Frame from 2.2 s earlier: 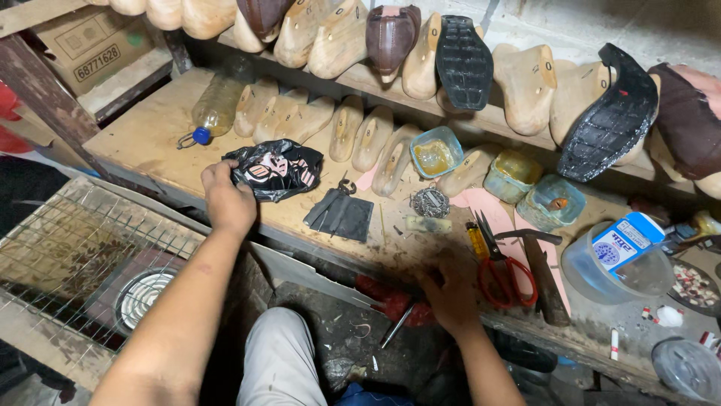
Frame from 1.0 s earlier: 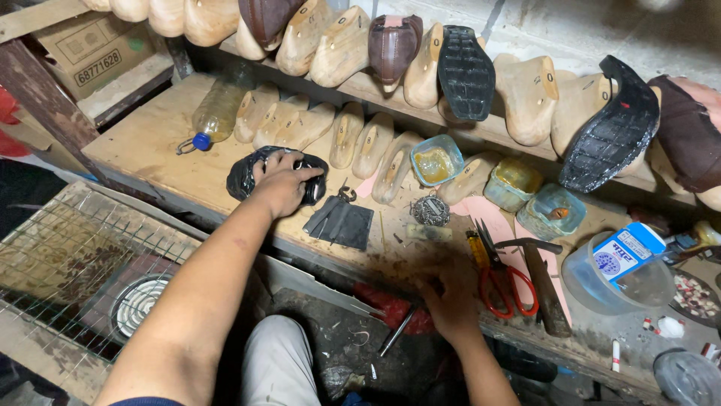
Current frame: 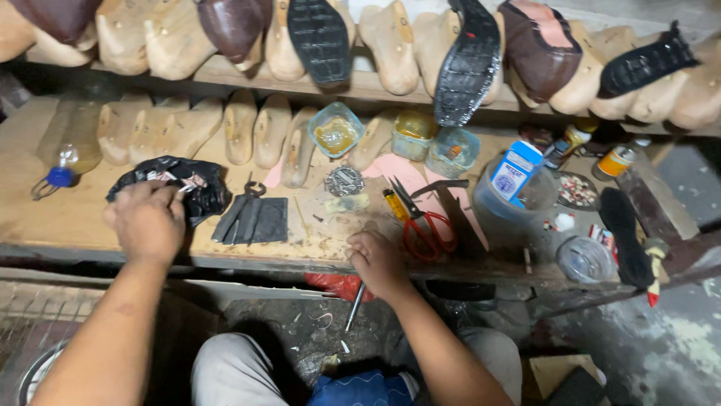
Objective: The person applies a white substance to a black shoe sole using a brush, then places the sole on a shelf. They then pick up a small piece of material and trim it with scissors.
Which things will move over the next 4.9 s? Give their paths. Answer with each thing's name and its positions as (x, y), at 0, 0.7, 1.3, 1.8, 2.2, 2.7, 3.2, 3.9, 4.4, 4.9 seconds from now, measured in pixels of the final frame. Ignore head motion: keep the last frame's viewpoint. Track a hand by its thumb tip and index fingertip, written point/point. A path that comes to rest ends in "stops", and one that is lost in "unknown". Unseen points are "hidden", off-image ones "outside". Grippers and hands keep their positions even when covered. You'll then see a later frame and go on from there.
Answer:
red-handled scissors: (419, 222) (419, 222) (419, 222) (419, 222) (419, 222) (419, 222) (419, 220) (411, 226) (354, 279) (351, 270)
small pink and black buckle: hidden (175, 191) (168, 184) (163, 184) (163, 184) (163, 184) (163, 184) (155, 179) (162, 179) (309, 293)
left hand: (179, 193)/(177, 190) (168, 181)/(172, 178) (164, 179)/(163, 175) (293, 293)/(294, 279) (316, 338)/(319, 307) (314, 333)/(303, 311) (255, 271)/(255, 271) (207, 190)/(198, 189) (170, 174)/(164, 180) (297, 296)/(297, 276)
right hand: (350, 251)/(350, 242) (359, 246)/(352, 239) (354, 244)/(348, 237) (321, 274)/(314, 263) (318, 342)/(306, 333) (320, 345)/(332, 345) (421, 235)/(434, 226) (427, 244)/(417, 245) (354, 318)/(351, 292) (336, 310)/(343, 280)

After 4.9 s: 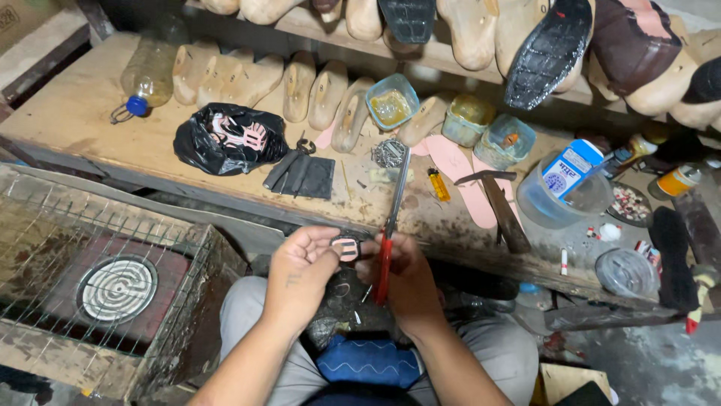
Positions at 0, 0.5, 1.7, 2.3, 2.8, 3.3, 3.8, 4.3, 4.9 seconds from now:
red-handled scissors: (390, 235) (392, 251) (368, 315) (328, 290) (306, 280) (291, 259) (300, 239) (301, 235) (311, 268)
small pink and black buckle: (346, 249) (344, 256) (317, 226) (285, 204) (265, 211) (269, 210) (279, 197) (280, 195) (273, 203)
left hand: (335, 248)/(338, 230) (340, 269)/(342, 237) (308, 235)/(309, 216) (277, 215)/(279, 196) (257, 221)/(258, 204) (264, 204)/(270, 194) (275, 189)/(277, 182) (277, 190)/(279, 181) (263, 201)/(270, 197)
right hand: (369, 269)/(379, 243) (370, 279)/(378, 253) (371, 335)/(356, 322) (335, 288)/(321, 309) (305, 280)/(301, 301) (290, 252)/(287, 280) (296, 229)/(295, 259) (297, 233)/(298, 259) (305, 274)/(312, 288)

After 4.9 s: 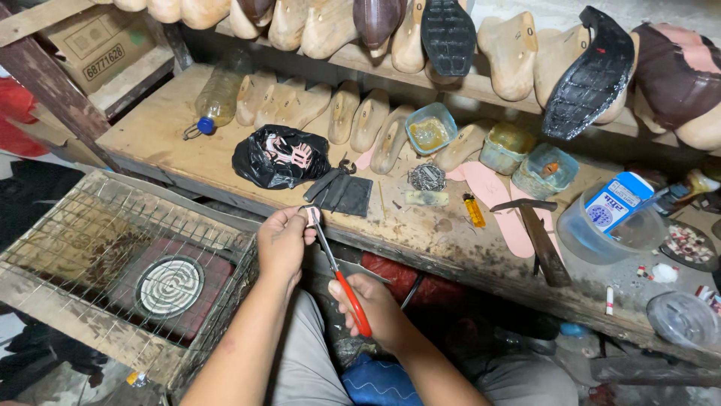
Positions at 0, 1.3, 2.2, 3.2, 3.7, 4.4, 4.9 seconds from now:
red-handled scissors: (340, 279) (355, 297) (354, 298) (357, 298) (364, 299) (393, 241) (358, 299)
small pink and black buckle: (311, 215) (324, 221) (324, 224) (321, 229) (308, 223) (359, 260) (321, 222)
left hand: (302, 213)/(308, 209) (313, 219)/(318, 220) (316, 221)/(322, 222) (311, 227)/(319, 222) (306, 228)/(307, 206) (348, 259)/(349, 249) (310, 229)/(308, 212)
right hand: (334, 285)/(340, 300) (344, 311)/(352, 313) (343, 311)/(353, 316) (352, 313)/(359, 318) (358, 321)/(371, 307) (370, 262)/(383, 239) (356, 316)/(351, 308)

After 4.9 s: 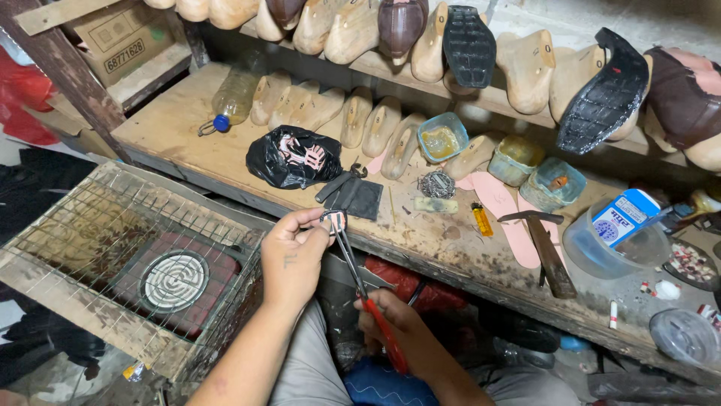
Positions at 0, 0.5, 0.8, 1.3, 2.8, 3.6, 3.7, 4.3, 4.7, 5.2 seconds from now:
red-handled scissors: (366, 300) (367, 299) (370, 300) (369, 295) (383, 286) (384, 273) (383, 272) (379, 264) (378, 272) (366, 296)
small pink and black buckle: (335, 222) (334, 221) (335, 221) (337, 224) (345, 221) (359, 221) (360, 220) (359, 218) (357, 221) (349, 229)
left hand: (324, 228)/(322, 212) (323, 229)/(323, 215) (326, 232)/(324, 219) (328, 229)/(327, 221) (340, 221)/(345, 209) (358, 221)/(363, 210) (359, 221)/(363, 211) (357, 223)/(357, 213) (353, 221)/(357, 208) (345, 230)/(344, 221)
right hand: (364, 316)/(359, 309) (365, 313)/(359, 312) (367, 315)/(362, 310) (366, 307)/(368, 318) (380, 296)/(382, 312) (384, 280)/(382, 295) (382, 280)/(381, 296) (376, 264)/(373, 287) (374, 279)/(374, 297) (356, 311)/(373, 311)

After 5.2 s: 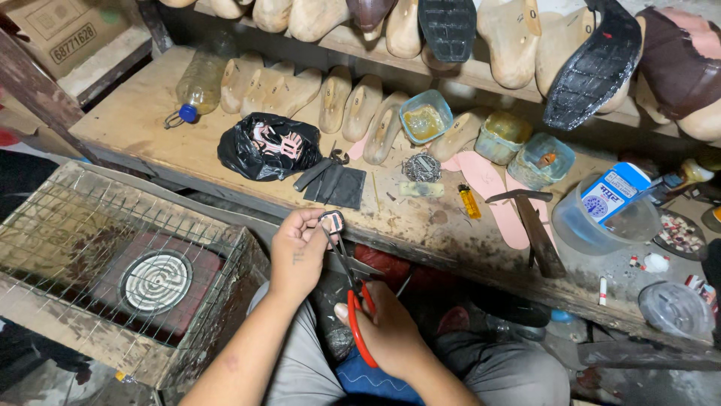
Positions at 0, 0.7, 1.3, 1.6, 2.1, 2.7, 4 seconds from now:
red-handled scissors: (353, 292) (343, 297) (341, 295) (340, 295) (353, 319) (369, 309) (370, 315)
small pink and black buckle: (331, 222) (320, 234) (324, 243) (324, 246) (305, 213) (327, 228) (331, 236)
left hand: (327, 224)/(326, 214) (313, 242)/(314, 226) (316, 249)/(317, 240) (317, 253)/(318, 245) (300, 216)/(298, 208) (316, 229)/(316, 221) (319, 236)/(318, 232)
right hand: (342, 309)/(361, 307) (331, 311)/(351, 315) (329, 310)/(350, 315) (327, 308)/(348, 316) (346, 340)/(351, 327) (368, 333)/(362, 322) (360, 334)/(373, 336)

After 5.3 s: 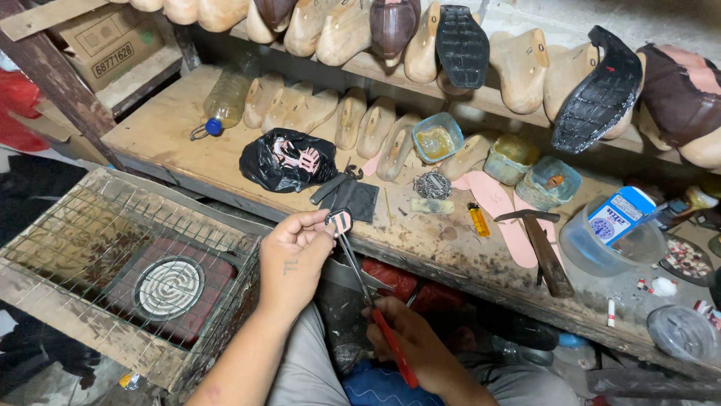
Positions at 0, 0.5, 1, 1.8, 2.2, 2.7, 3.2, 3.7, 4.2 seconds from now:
red-handled scissors: (374, 309) (373, 309) (373, 306) (372, 309) (373, 310) (381, 320) (384, 324) stops
small pink and black buckle: (340, 222) (341, 229) (345, 229) (342, 229) (343, 231) (339, 235) (346, 246) stops
left hand: (330, 231)/(328, 215) (330, 232)/(333, 226) (337, 235)/(335, 229) (336, 238)/(333, 229) (336, 242)/(335, 232) (328, 237)/(330, 226) (335, 247)/(340, 233) stops
right hand: (372, 331)/(365, 318) (370, 325)/(366, 322) (370, 323)/(367, 320) (368, 326)/(366, 326) (371, 326)/(368, 327) (380, 338)/(370, 331) (383, 341)/(373, 339) (384, 338)/(376, 339) (388, 337)/(381, 342)

